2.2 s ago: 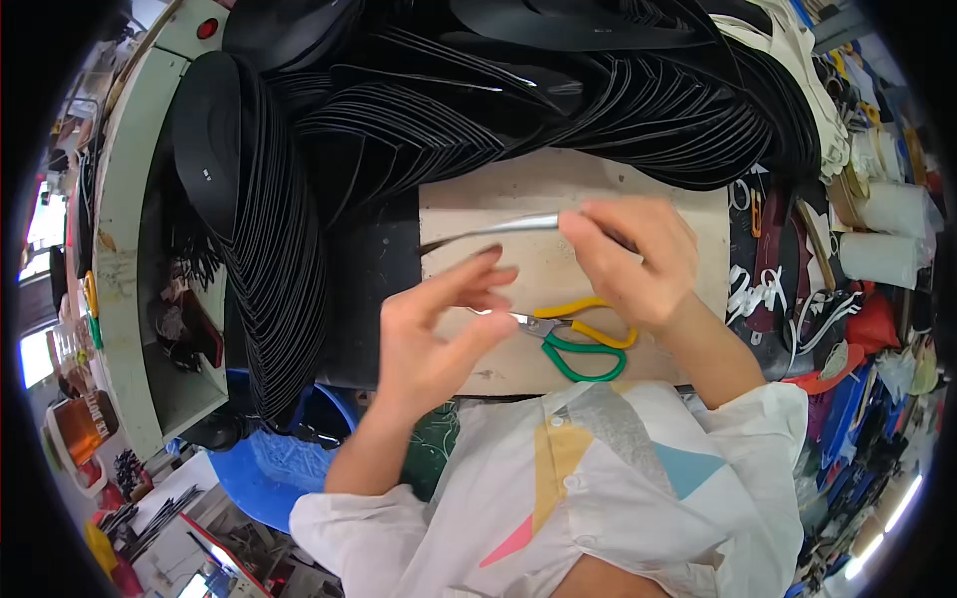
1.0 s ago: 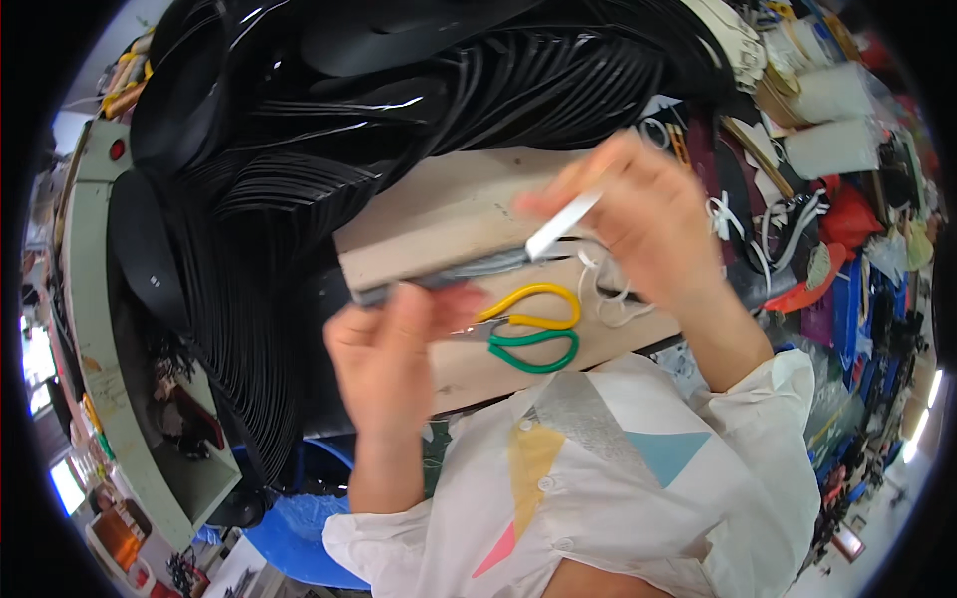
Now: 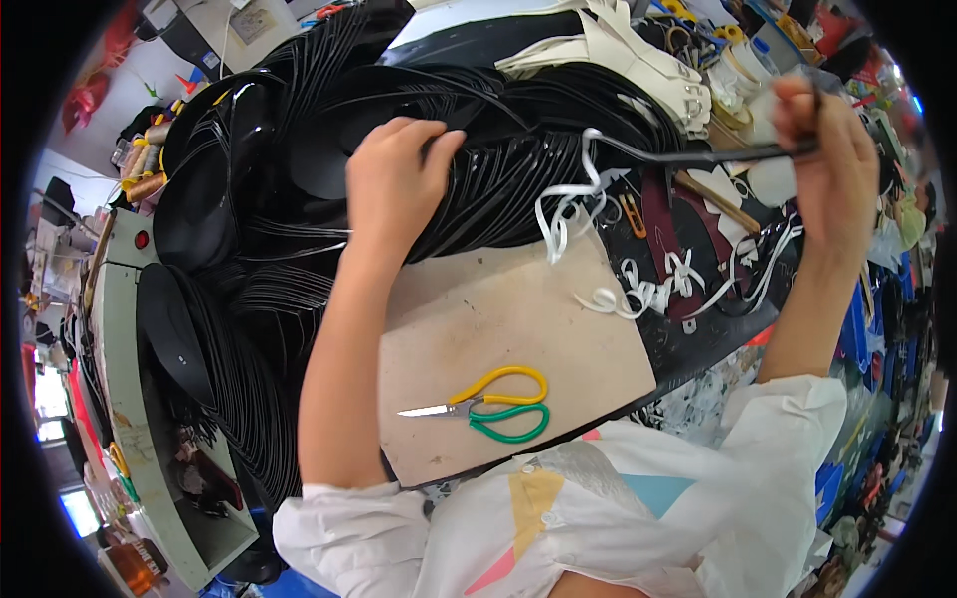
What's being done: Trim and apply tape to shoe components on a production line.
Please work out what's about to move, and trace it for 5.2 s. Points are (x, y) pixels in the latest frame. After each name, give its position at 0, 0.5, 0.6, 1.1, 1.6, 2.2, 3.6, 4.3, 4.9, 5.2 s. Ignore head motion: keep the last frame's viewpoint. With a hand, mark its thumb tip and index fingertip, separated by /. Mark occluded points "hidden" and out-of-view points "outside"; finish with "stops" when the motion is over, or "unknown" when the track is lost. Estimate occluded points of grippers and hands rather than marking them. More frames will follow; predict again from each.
long black tape strip: (718, 154) (596, 174) (516, 230) (463, 387) (464, 380) (464, 392) (436, 312) (441, 302) (450, 333) (499, 310)
curly white tape backing paper: (565, 214) (614, 265) (591, 282) hidden hidden hidden hidden hidden hidden hidden
glossy black shoe upper: (344, 221) (353, 236) (389, 292) (389, 373) (403, 365) (383, 367) (345, 404) (357, 407) (158, 343) (183, 337)
left hand: (456, 138)/(441, 130) (405, 260)/(380, 254) (426, 306)/(405, 317) (405, 402)/(413, 389) (432, 402)/(439, 391) (395, 387)/(406, 428) (356, 419)/(351, 388) (360, 426)/(364, 395) (204, 376)/(196, 378) (202, 320)/(182, 314)
right hand: (828, 103)/(798, 76) (607, 183)/(598, 161) (538, 235)/(525, 218) (446, 382)/(451, 373) (437, 385)/(442, 377) (460, 396)/(470, 383) (525, 405)/(511, 389) (488, 468)/(496, 399) (479, 405)/(458, 388) (442, 389)/(431, 382)

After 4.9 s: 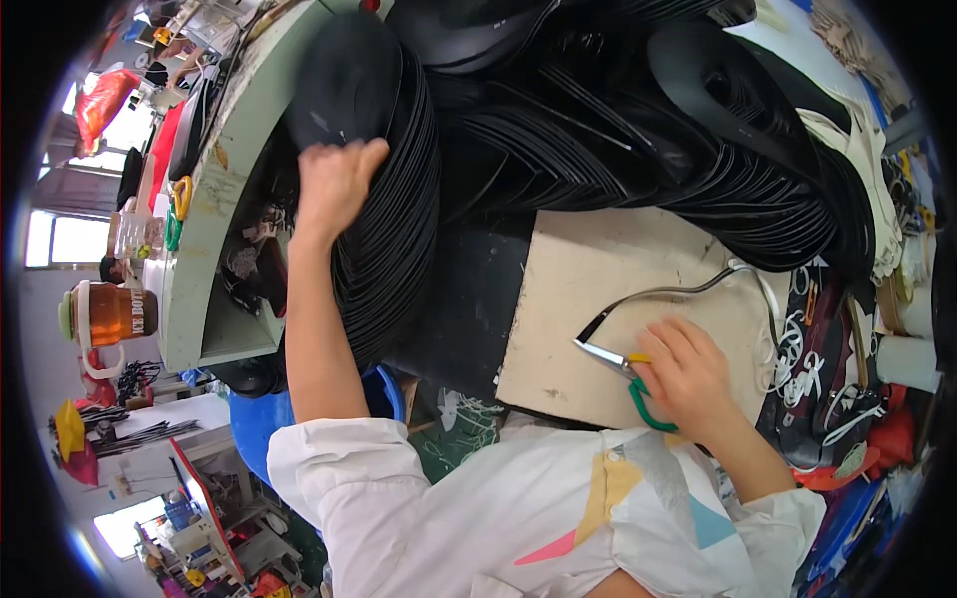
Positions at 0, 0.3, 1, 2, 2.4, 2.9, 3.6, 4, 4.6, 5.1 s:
yellow and green handled scissors: (631, 366) (647, 378) (647, 378) (647, 378) (647, 378) (647, 378) (647, 378) (675, 378) (662, 376) (654, 370)
long black tape strip: (673, 290) (719, 303) (781, 333) (730, 356) (672, 350) (685, 306) (690, 292) (680, 287) (695, 280) (683, 285)
glossy black shoe upper: (350, 87) (386, 85) stops
glossy black shoe upper: (725, 93) (725, 93) (674, 211) (647, 283) (629, 279) (615, 288) (583, 281) (565, 288) (591, 295) (386, 211)
left hand: (380, 151)/(363, 148) (450, 91)/(427, 70) (764, 293)/(756, 289) (699, 334)/(678, 351) (652, 317)/(621, 354) (601, 318)/(614, 336) (635, 327)/(628, 310) (576, 308)/(588, 268) (596, 315)/(614, 285) (471, 259)/(446, 203)
right hand: (643, 368)/(648, 341) (626, 330)/(624, 318) (801, 342)/(808, 335) (711, 348)/(719, 344) (721, 366)/(738, 359) (686, 334)/(712, 293) (695, 365)/(722, 338) (671, 404)/(694, 379) (637, 434)/(684, 376) (654, 399)/(682, 377)

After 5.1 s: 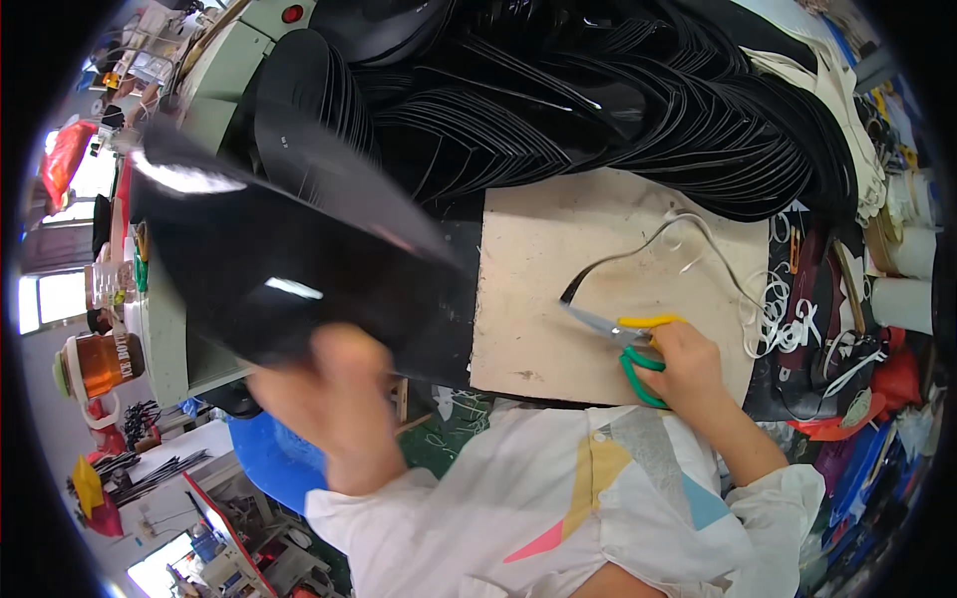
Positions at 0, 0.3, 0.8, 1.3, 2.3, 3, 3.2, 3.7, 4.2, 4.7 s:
long black tape strip: (643, 247) (587, 286) (709, 48) (722, 18) (891, 328) (690, 237) (681, 221) (627, 302) (611, 309) (605, 324)
glossy black shoe upper: (284, 247) (274, 117) (286, 112) stops
glossy black shoe upper: hidden hidden hidden hidden outside outside outside (568, 249) (574, 265) (565, 258)
glossy black shoe upper: hidden hidden hidden hidden hidden hidden (497, 30) (495, 179) stops
nested stack of black shoe uppers: (426, 22) (426, 22) outside outside outside (680, 21) stops
left hand: (353, 282)/(336, 225) (316, 172)/(301, 174) outside (572, 21)/outside (532, 14)/outside outside/(507, 8) outside (587, 296)/(603, 288) (588, 319)/(602, 309) (574, 298)/(561, 336)
right hand: (631, 371)/(658, 344) (611, 330)/(609, 300) (702, 31)/(716, 48) outside (929, 334)/(933, 328) (744, 232)/(752, 226) (732, 222)/(741, 217) (662, 294)/(669, 287) (625, 295)/(633, 295) (648, 335)/(669, 326)

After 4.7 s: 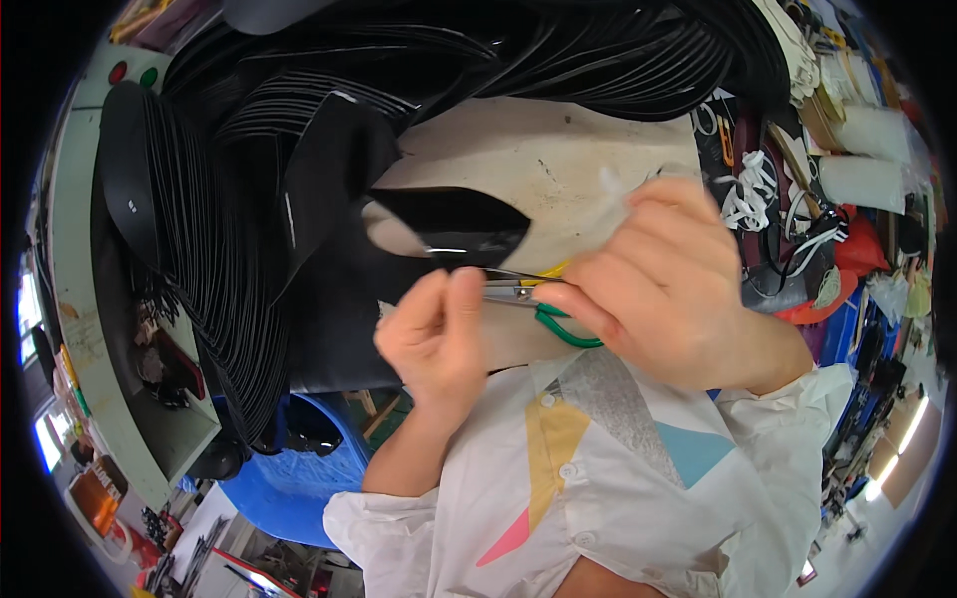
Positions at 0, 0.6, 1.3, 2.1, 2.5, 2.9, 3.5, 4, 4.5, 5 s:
yellow and green handled scissors: (541, 298) (541, 298) (541, 298) (572, 325) (574, 320) (536, 301) (546, 315) stops
long black tape strip: (523, 277) (552, 225) (554, 190) (563, 176) (565, 180) (565, 180) (605, 191) (564, 187) (503, 281) (499, 269)
glossy black shoe upper: (441, 227) (426, 265) (373, 282) (380, 296) (372, 302) hidden (131, 169) stops
glossy black shoe upper: (332, 172) (332, 172) (332, 172) (332, 172) (332, 172) (332, 172) (275, 176) (333, 174) (434, 234) (434, 243)
left hand: (467, 271)/(467, 316) (416, 329)/(435, 330) (444, 299)/(427, 283) (402, 311)/(406, 267) (444, 327)/(429, 294) (80, 306)/(72, 294) (280, 173)/(258, 192) (328, 231)/(357, 245) (493, 298)/(511, 271) (501, 300)/(512, 292)
right hand: (569, 295)/(592, 280) (519, 272)/(524, 247) (659, 154)/(663, 139) (565, 396)/(588, 315) (560, 373)/(600, 316) (578, 316)/(582, 287) (511, 250)/(499, 237) (574, 232)/(559, 192) (532, 291)/(538, 280) (516, 283)/(524, 276)

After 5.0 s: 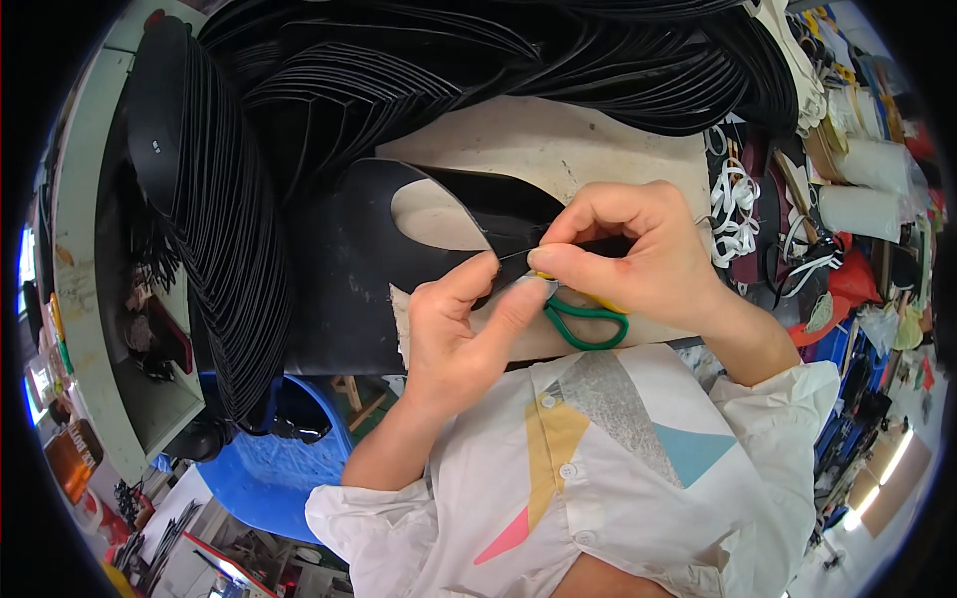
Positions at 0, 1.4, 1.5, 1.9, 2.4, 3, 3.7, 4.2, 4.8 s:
long black tape strip: (523, 254) (522, 263) (543, 231) (568, 187) (570, 187) (560, 239) stops
glossy black shoe upper: (464, 221) (392, 259) (366, 259) (383, 221) (378, 245) (373, 261) (178, 90) (209, 78) (210, 123)
nested stack of black shoe uppers: (221, 232) (221, 232) (221, 232) (221, 232) (221, 232) (221, 232) (221, 232) (215, 236) (233, 269)
left hand: (529, 280)/(538, 274) (445, 306)/(430, 287) (435, 298)/(416, 282) (434, 260)/(417, 236) (437, 279)/(418, 245) (435, 309)/(402, 259) (234, 185)/(205, 111) (241, 358)/(151, 281) (282, 387)/(203, 364)
right hand: (547, 262)/(554, 258) (538, 265)/(525, 242) (636, 177)/(622, 149) (602, 309)/(595, 294) (558, 382)/(577, 302) (554, 357)/(603, 306) (505, 258)/(495, 231) (296, 164)/(227, 133) (263, 232)/(226, 207)

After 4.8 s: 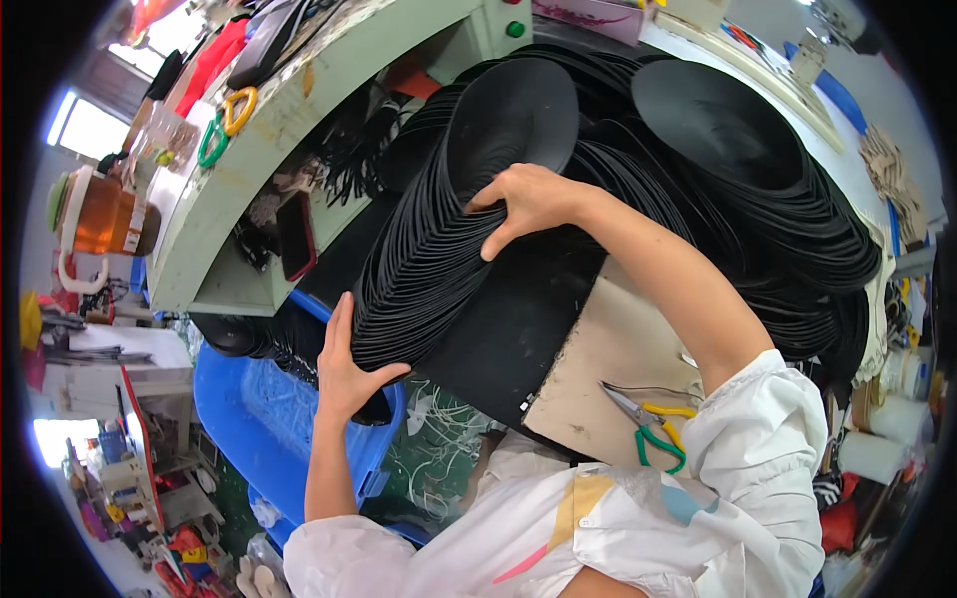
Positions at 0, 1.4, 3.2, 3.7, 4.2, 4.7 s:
long black tape strip: (665, 390) (751, 383) (700, 407) (661, 403) (688, 382) (686, 400)
glossy black shoe upper: (718, 123) (690, 119) (665, 348) (654, 342) (638, 339) (563, 311)
nested stack of black shoe uppers: (441, 247) (460, 216) stops
left hand: (400, 364)/(346, 290) (769, 160)/(757, 177) (690, 403)/(687, 402) (657, 376)/(629, 406) (645, 386)/(645, 341) (609, 361)/(611, 330)
right hand: (496, 245)/(474, 199) (797, 334)/(793, 330) (703, 398)/(710, 402) (715, 420)/(735, 419) (682, 395)/(705, 380) (794, 380)/(797, 378)

